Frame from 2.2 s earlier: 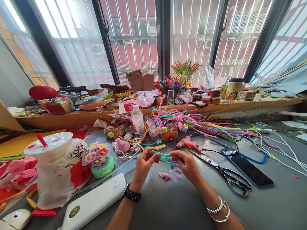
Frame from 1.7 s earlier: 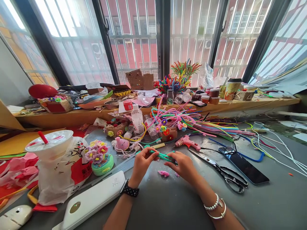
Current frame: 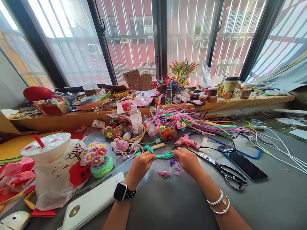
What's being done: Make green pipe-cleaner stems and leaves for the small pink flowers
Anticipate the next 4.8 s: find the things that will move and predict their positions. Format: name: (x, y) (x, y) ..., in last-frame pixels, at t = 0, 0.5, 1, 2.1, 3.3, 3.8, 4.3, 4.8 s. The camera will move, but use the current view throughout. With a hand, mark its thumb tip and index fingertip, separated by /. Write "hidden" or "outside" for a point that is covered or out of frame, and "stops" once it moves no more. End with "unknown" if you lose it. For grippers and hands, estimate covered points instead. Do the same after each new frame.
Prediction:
large black-handled scissors: (218, 166) (218, 166) (218, 166) hidden (177, 154) (183, 148) (185, 148) (188, 150)
green pipe cleaner: (165, 156) (164, 156) (162, 142) (157, 139) (160, 138) (170, 143) (173, 147) (175, 148)
left hand: (155, 159)/(159, 159) (156, 160)/(161, 160) (151, 154)/(154, 152) (153, 153)/(153, 151) (156, 154)/(155, 156) (162, 159)/(162, 160) (164, 163)/(166, 166) (164, 163)/(165, 165)
right hand: (174, 155)/(175, 158) (172, 155)/(175, 158) (213, 151)/(216, 158) unknown

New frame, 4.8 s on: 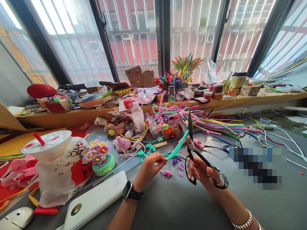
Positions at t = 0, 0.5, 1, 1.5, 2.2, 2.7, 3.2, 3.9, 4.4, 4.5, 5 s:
large black-handled scissors: (193, 149) (192, 151) (191, 151) (196, 151) (214, 166) (219, 168) stops
green pipe cleaner: (178, 146) (176, 146) (178, 149) (180, 153) (161, 138) (170, 142) (174, 146) (178, 147) stops
green pipe cleaner: hidden hidden hidden hidden hidden (164, 137) (168, 138) (163, 153) (163, 143) (162, 140) (153, 141)
left hand: (167, 162)/(168, 164) (166, 160)/(167, 162) (168, 163)/(170, 168) (163, 160)/(165, 161) (150, 151)/(152, 150) (157, 151)/(158, 151) (157, 153)/(159, 153) (153, 155)/(156, 155) (150, 154)/(152, 155) (149, 153)/(150, 152) (164, 155)/(166, 155)
right hand: (209, 168)/(192, 167) (215, 173)/(194, 171) (212, 172)/(191, 169) (195, 161)/(203, 174) (218, 174)/(224, 176) (221, 167)/(221, 166) (174, 143)/(173, 144) (179, 142)/(178, 145) (181, 141)/(179, 145) (182, 141)/(179, 144) (178, 144)/(175, 146)

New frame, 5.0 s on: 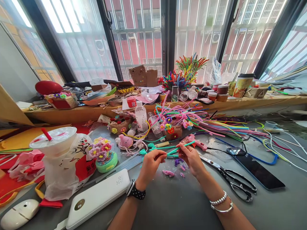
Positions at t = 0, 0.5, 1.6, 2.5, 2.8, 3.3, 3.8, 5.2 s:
green pipe cleaner: (181, 148) (178, 147) (178, 148) (170, 148) (165, 152) (166, 154) (175, 152) (184, 151)
green pipe cleaner: (157, 140) (157, 140) (157, 140) (157, 140) (157, 140) (157, 140) (157, 140) (167, 143)
left hand: (166, 155)/(168, 155) (165, 153)/(166, 154) (164, 153)/(164, 154) (162, 152)/(161, 147) (162, 151)/(161, 147) (162, 151)/(161, 151) (162, 152)/(163, 153) (160, 149)/(161, 150)
right hand: (181, 144)/(178, 146) (182, 144)/(178, 144) (180, 145)/(179, 144) (175, 153)/(171, 150) (172, 157)/(166, 155) (172, 157)/(166, 155) (180, 147)/(179, 145) (184, 144)/(184, 145)

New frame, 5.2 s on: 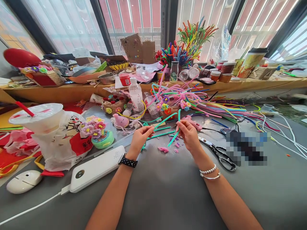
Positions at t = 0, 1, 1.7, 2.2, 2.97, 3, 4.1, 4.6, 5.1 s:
green pipe cleaner: (178, 130) (165, 131) (170, 131) (167, 127) (165, 124) (165, 124) (166, 128) (164, 140) (162, 139)
green pipe cleaner: (162, 123) (161, 135) (161, 133) (161, 131) (160, 130) (160, 130) (161, 137) (160, 134) (162, 131)
left hand: (155, 129)/(156, 129) (159, 134)/(165, 132) (168, 138)/(170, 131) (169, 138)/(169, 131) (166, 136)/(166, 131) (166, 136)/(166, 131) (166, 139)/(170, 132) (166, 138)/(167, 136) (164, 135)/(164, 135)
right hand: (179, 124)/(179, 125) (168, 132)/(168, 133) (170, 130)/(170, 132) (169, 130)/(169, 131) (169, 132)/(166, 134) (169, 132)/(167, 134) (168, 135)/(168, 138) (168, 133)/(168, 136) (170, 133)/(169, 132)

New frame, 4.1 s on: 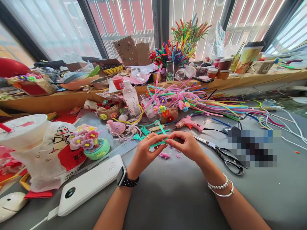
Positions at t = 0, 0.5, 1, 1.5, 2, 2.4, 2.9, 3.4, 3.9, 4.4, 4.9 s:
green pipe cleaner: (164, 133) (163, 146) (161, 145) (155, 142) (156, 143) (159, 143) (162, 144) (162, 144) (161, 144) (157, 141) (164, 144)
green pipe cleaner: (159, 144) (158, 140) (159, 136) (161, 129) (157, 132) (154, 133) (156, 135) (157, 135) (158, 134) (156, 131) (157, 136)
left hand: (165, 145)/(169, 136) (164, 143)/(166, 141) (163, 141)/(163, 140) (156, 136)/(155, 135) (157, 136)/(157, 132) (159, 136)/(159, 133) (162, 139)/(163, 137) (161, 139)/(162, 135) (159, 137)/(160, 133) (155, 134)/(155, 132) (163, 139)/(165, 136)
right hand: (167, 141)/(167, 143) (166, 139)/(166, 141) (168, 137)/(167, 137) (184, 125)/(182, 125) (179, 129)/(177, 129) (166, 138)/(160, 132) (167, 137)/(162, 134) (168, 136)/(163, 133) (169, 136)/(165, 130) (172, 137)/(168, 128) (168, 137)/(163, 135)

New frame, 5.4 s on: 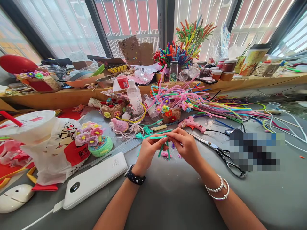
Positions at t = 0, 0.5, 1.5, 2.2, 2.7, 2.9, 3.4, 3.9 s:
green pipe cleaner: (167, 145) (165, 144) (162, 143) (172, 137) (172, 138) (172, 138) (163, 129) (165, 129)
green pipe cleaner: (160, 137) (161, 135) (159, 134) (160, 138) (163, 143) (164, 145) (160, 137) (158, 139)
left hand: (167, 139)/(168, 137) (163, 137)/(165, 134) (161, 135)/(161, 134) (165, 140)/(165, 138) (167, 144)/(170, 143) (168, 145)/(171, 145) (165, 139)/(165, 139) (165, 140)/(164, 138)
right hand: (171, 138)/(163, 135) (170, 142)/(163, 134) (167, 146)/(162, 144) (174, 138)/(172, 138) (175, 134)/(175, 136) (176, 132)/(175, 134) (171, 141)/(163, 132) (172, 139)/(164, 132)

